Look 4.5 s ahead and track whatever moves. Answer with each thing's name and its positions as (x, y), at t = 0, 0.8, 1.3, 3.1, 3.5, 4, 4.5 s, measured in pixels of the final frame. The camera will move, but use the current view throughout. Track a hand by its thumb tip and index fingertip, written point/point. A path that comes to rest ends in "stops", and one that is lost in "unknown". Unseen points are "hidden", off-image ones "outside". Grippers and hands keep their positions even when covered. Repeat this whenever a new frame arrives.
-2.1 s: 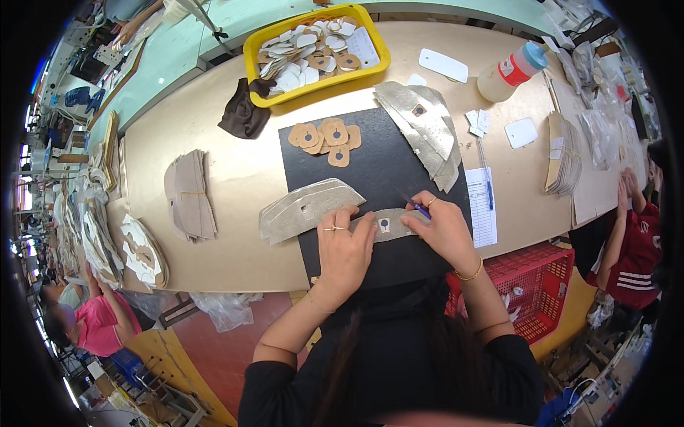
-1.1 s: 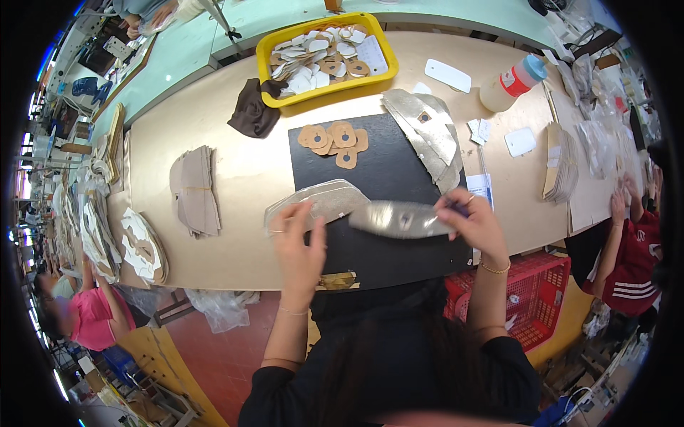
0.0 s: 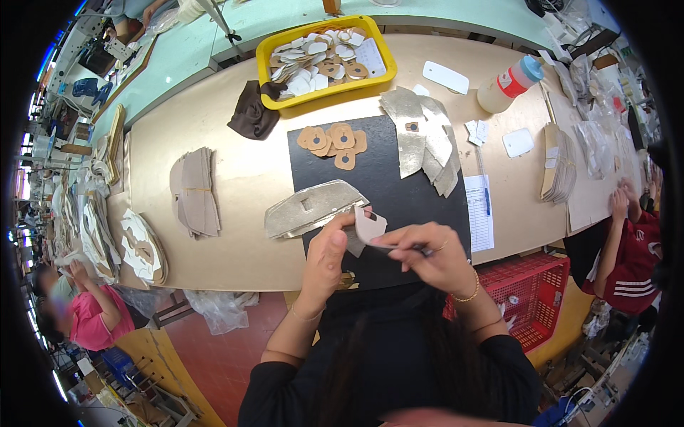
purple thread snips: (411, 249) (399, 234) (402, 235) (409, 235) (408, 235) (397, 238) (412, 230)
gold leather piece with square hole: (367, 227) (364, 236) (368, 241) (380, 245) (383, 243) (385, 248) (382, 252)
left hand: (359, 232)/(364, 220) (358, 228)/(365, 236) (363, 231)/(371, 235) (376, 249)/(377, 240) (380, 250)/(381, 241) (381, 251)/(384, 244) (372, 243)/(381, 247)
right hand: (391, 253)/(399, 251) (391, 248)/(397, 218) (394, 244)/(399, 221) (398, 247)/(400, 227) (399, 244)/(400, 226) (400, 243)/(398, 234) (404, 241)/(402, 226)

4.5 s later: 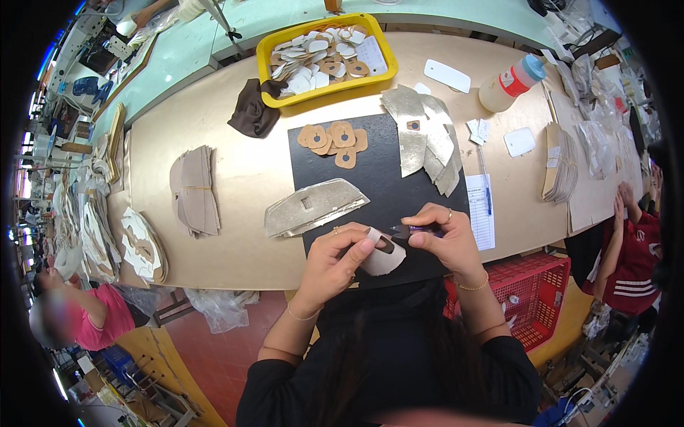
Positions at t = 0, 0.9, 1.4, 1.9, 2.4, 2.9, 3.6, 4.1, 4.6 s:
purple thread snips: (413, 230) (407, 236) (436, 203) (347, 123) (348, 127) (395, 164) (422, 177) (412, 190) (405, 203)
gold leather piece with square hole: (383, 251) (383, 258) (383, 248) (382, 256) (381, 252) (393, 275) (403, 286) (405, 282) (405, 290)
small tan keyhole patch: hidden hidden hidden (345, 140) (347, 142) (369, 165) (401, 199) (402, 199) (401, 209)
left hand: (372, 243)/(382, 247) (367, 238)/(381, 257) (372, 239)/(381, 243) (376, 271)/(381, 253) (376, 265)/(375, 236) (385, 286)/(400, 263) (394, 297)/(413, 277) (394, 292)/(411, 272) (396, 300)/(415, 281)
right hand: (404, 241)/(402, 225) (399, 248)/(401, 226) (404, 206)/(417, 200) (347, 139)/(350, 120) (341, 146)/(357, 130) (380, 181)/(389, 176) (404, 197)/(416, 188) (401, 207)/(409, 186) (398, 215)/(408, 205)

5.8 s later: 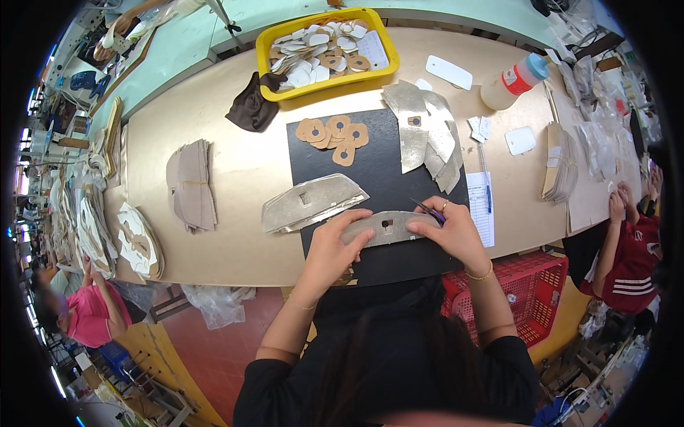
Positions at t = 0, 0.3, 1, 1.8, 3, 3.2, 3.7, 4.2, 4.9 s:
purple thread snips: (431, 211) (423, 215) (423, 215) (422, 214) (418, 213) (418, 213) (421, 217) (470, 158) (431, 193)
gold leather piece with square hole: (388, 226) (386, 227) (386, 226) (386, 226) (386, 226) (391, 225) (393, 226) (421, 122) (421, 122)
small tan keyhole patch: (416, 136) (419, 119) stops
left hand: (372, 235)/(370, 218) (371, 233)/(368, 217) (370, 232)/(369, 215) (371, 233)/(369, 216) (368, 237)/(370, 219) (373, 246)/(383, 229) (367, 247)/(384, 230) (303, 203)/(291, 181) (302, 202)/(289, 192)
right hand: (410, 228)/(419, 217) (406, 226)/(416, 209) (406, 224)/(416, 210) (405, 224)/(416, 209) (406, 223)/(414, 208) (406, 222)/(414, 208) (412, 221)/(416, 211) (458, 156)/(452, 151) (418, 192)/(415, 185)

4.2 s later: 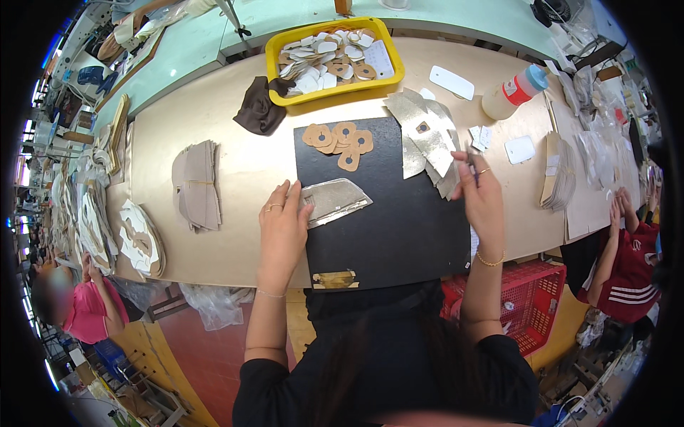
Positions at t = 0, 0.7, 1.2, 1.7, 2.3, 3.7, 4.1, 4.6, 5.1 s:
purple thread snips: (470, 165) (432, 199) (426, 204) (424, 225) (427, 214) (419, 206) (393, 207) (434, 203) (433, 220)
gold leather piece with square hole: (316, 200) (315, 201) (331, 215) (372, 219) (370, 232) (369, 231) (380, 240) (384, 265) (390, 236)
left hand: (307, 206)/(296, 184) (306, 206)/(294, 195) (325, 228)/(314, 229) (354, 238)/(361, 223) (359, 236)/(368, 229) (362, 248)/(354, 213) (368, 255)/(365, 226) (372, 273)/(379, 254) (376, 241)/(373, 220)
right hand: (459, 163)/(453, 159) (420, 198)/(417, 192) (410, 207)/(410, 200) (388, 229)/(394, 216) (416, 228)/(411, 200) (404, 205)/(405, 193) (399, 224)/(402, 212) (416, 211)/(421, 212) (414, 238)/(425, 229)

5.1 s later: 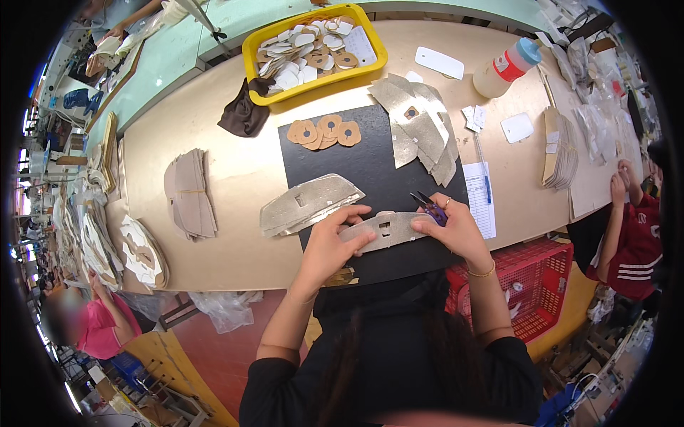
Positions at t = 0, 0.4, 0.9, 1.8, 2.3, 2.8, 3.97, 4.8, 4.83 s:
purple thread snips: (431, 208) (429, 208) (429, 208) (426, 208) (423, 207) (423, 206) (410, 187) (409, 247) (409, 236)
gold leather piece with square hole: (386, 228) (386, 224) (387, 224) (386, 223) (387, 223) (390, 222) (415, 134) stops
gold leather piece with square hole: (306, 200) (306, 200) (306, 200) (306, 200) (306, 200) (306, 200) (327, 223) (361, 231) (361, 233)
left hand: (373, 235)/(369, 213) (373, 226)/(370, 209) (373, 225)/(371, 210) (372, 225)/(369, 211) (370, 228)/(374, 212) (368, 249)/(388, 228) (314, 230)/(313, 226) (358, 238)/(362, 225) (358, 239)/(363, 226)
right hand: (413, 228)/(424, 218) (414, 223)/(421, 210) (413, 224)/(421, 213) (413, 222)/(421, 212) (412, 221)/(420, 209) (413, 218)/(420, 208) (387, 191)/(392, 172) (383, 278)/(381, 243) (390, 262)/(388, 224)

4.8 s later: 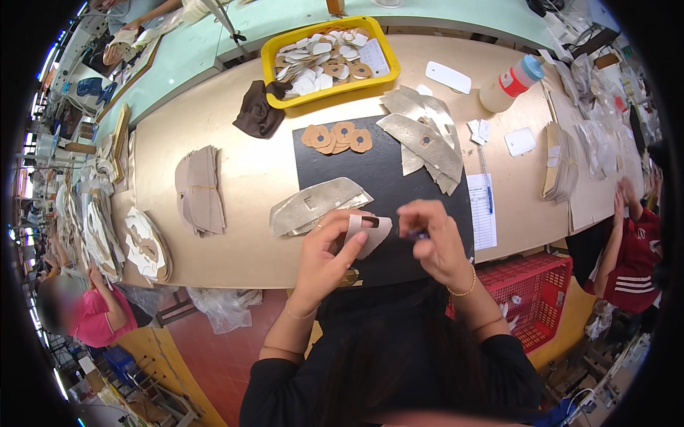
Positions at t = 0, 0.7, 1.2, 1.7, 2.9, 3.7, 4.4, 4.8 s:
purple thread snips: (415, 233) (389, 225) (390, 226) (393, 226) (390, 227) (392, 226) (364, 130) (367, 138)
left hand: (365, 236)/(371, 224) (370, 240)/(374, 228) (371, 243)/(377, 230) (374, 244)/(380, 232) (373, 238)/(380, 232) (379, 239)/(384, 232) (364, 242)/(358, 217) (355, 243)/(353, 213)
right hand: (397, 256)/(395, 221) (395, 228)/(393, 213) (397, 231)/(395, 215) (397, 230)/(396, 216) (393, 242)/(398, 222) (396, 236)/(401, 220) (357, 146)/(358, 124) (358, 147)/(363, 131)

